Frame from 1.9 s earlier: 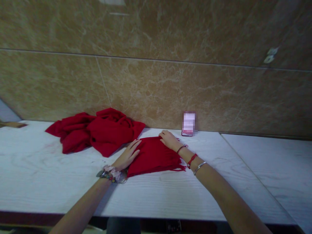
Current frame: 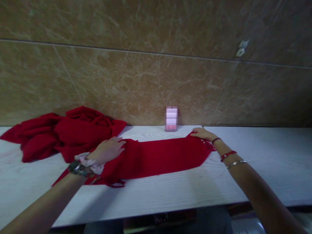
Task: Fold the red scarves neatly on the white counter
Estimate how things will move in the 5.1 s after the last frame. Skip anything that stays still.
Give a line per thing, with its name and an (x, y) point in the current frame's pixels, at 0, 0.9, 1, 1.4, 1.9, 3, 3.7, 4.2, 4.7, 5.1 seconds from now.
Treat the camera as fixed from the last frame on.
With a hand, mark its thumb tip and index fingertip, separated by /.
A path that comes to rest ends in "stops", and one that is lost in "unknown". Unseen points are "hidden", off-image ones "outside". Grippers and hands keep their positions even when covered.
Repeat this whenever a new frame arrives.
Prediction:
red fringed scarf: (144, 158) (135, 156) (134, 156) (132, 155) (134, 155) (144, 153) stops
left hand: (135, 147)/(134, 143) (163, 146)/(164, 139) (167, 148)/(168, 141) unknown
right hand: (191, 135)/(191, 136) (202, 146)/(196, 141) (201, 155)/(194, 149) (205, 148)/(199, 149) (207, 150)/(201, 150) (224, 150)/(218, 151) (203, 138)/(200, 138) (206, 134)/(201, 133) (208, 132)/(204, 133) (207, 133)/(204, 135)

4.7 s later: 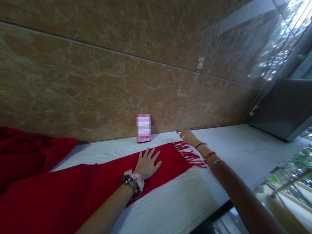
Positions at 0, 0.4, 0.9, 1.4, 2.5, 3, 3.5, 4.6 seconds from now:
red fringed scarf: (106, 182) (106, 182) (105, 181) (104, 182) (106, 182) (106, 182) (105, 181) (117, 187)
right hand: (183, 138)/(180, 139) (183, 140)/(180, 142) (181, 140)/(177, 139) (187, 147)/(182, 141) (194, 145)/(191, 146) (189, 148)/(186, 142) (174, 156)/(172, 148) (151, 164)/(148, 156)

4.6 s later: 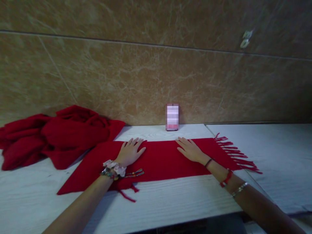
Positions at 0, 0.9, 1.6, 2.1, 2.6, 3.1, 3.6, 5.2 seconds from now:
red fringed scarf: (151, 161) (151, 164) (155, 160) (148, 165) (151, 165) (153, 167) (154, 166) (144, 165)
left hand: (144, 148)/(143, 141) (144, 148)/(142, 141) (144, 148)/(143, 141) (135, 148)/(135, 139) (86, 165)/(86, 165) (107, 150)/(108, 150) (92, 171)/(95, 167) outside
right hand: (178, 149)/(175, 142) (151, 156)/(149, 145) (216, 143)/(213, 138) (147, 152)/(146, 141) (147, 158)/(147, 149) (148, 158)/(147, 149) (148, 158)/(146, 150) (181, 155)/(178, 145)

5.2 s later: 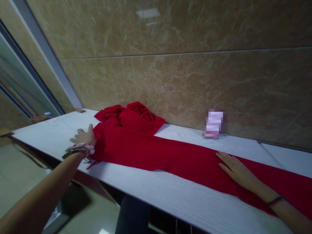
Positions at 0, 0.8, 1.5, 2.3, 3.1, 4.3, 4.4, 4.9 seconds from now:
red fringed scarf: (178, 159) (175, 161) (186, 164) (186, 163) (179, 163) (185, 163) (184, 163) (179, 162)
left hand: (98, 130)/(95, 124) (167, 150)/(169, 142) (177, 152)/(181, 147) (212, 166)/(212, 156) (188, 152)/(188, 144) (184, 150)/(185, 143) (184, 150)/(185, 143) (181, 146)/(182, 142)
right hand: (219, 165)/(215, 154) (209, 163)/(204, 151) (294, 174)/(285, 162) outside/(309, 173) (251, 164)/(245, 155) outside/(306, 167) outside/(307, 165) (231, 158)/(226, 153)

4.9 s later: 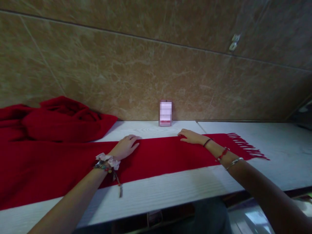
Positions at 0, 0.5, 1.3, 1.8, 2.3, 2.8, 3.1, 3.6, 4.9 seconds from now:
red fringed scarf: (139, 159) (137, 159) (130, 168) (131, 171) (131, 157) (134, 157) (134, 159) (134, 161) (134, 162)
left hand: (138, 143)/(140, 138) (122, 147)/(121, 145) (92, 161)/(94, 161) (88, 178)/(92, 175) (84, 156)/(92, 152) (115, 153)/(127, 147) (111, 159)/(124, 152) (111, 168)/(125, 162) (121, 164)/(137, 157)
right hand: (181, 140)/(177, 137) (186, 139)/(184, 138) (206, 146)/(203, 148) (217, 159)/(208, 154) (218, 146)/(212, 143) (233, 146)/(226, 143) (238, 162)/(226, 158) (241, 157)/(226, 152) (230, 159)/(216, 152)

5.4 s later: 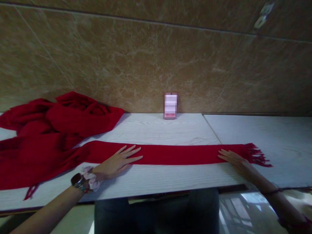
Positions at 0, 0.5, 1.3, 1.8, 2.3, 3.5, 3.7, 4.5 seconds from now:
left hand: (130, 161)/(142, 155) (130, 162)/(142, 157) (132, 163)/(141, 154) (133, 162)/(142, 153) (132, 162)/(142, 154) (133, 162)/(142, 154) (133, 163)/(142, 154) (148, 163)/(156, 155)
right hand: (230, 160)/(218, 154) (231, 160)/(218, 155) (230, 161)/(218, 154) (231, 160)/(218, 153) (231, 158)/(218, 151) (213, 157)/(204, 150) (211, 158)/(200, 152) (191, 159)/(180, 154)

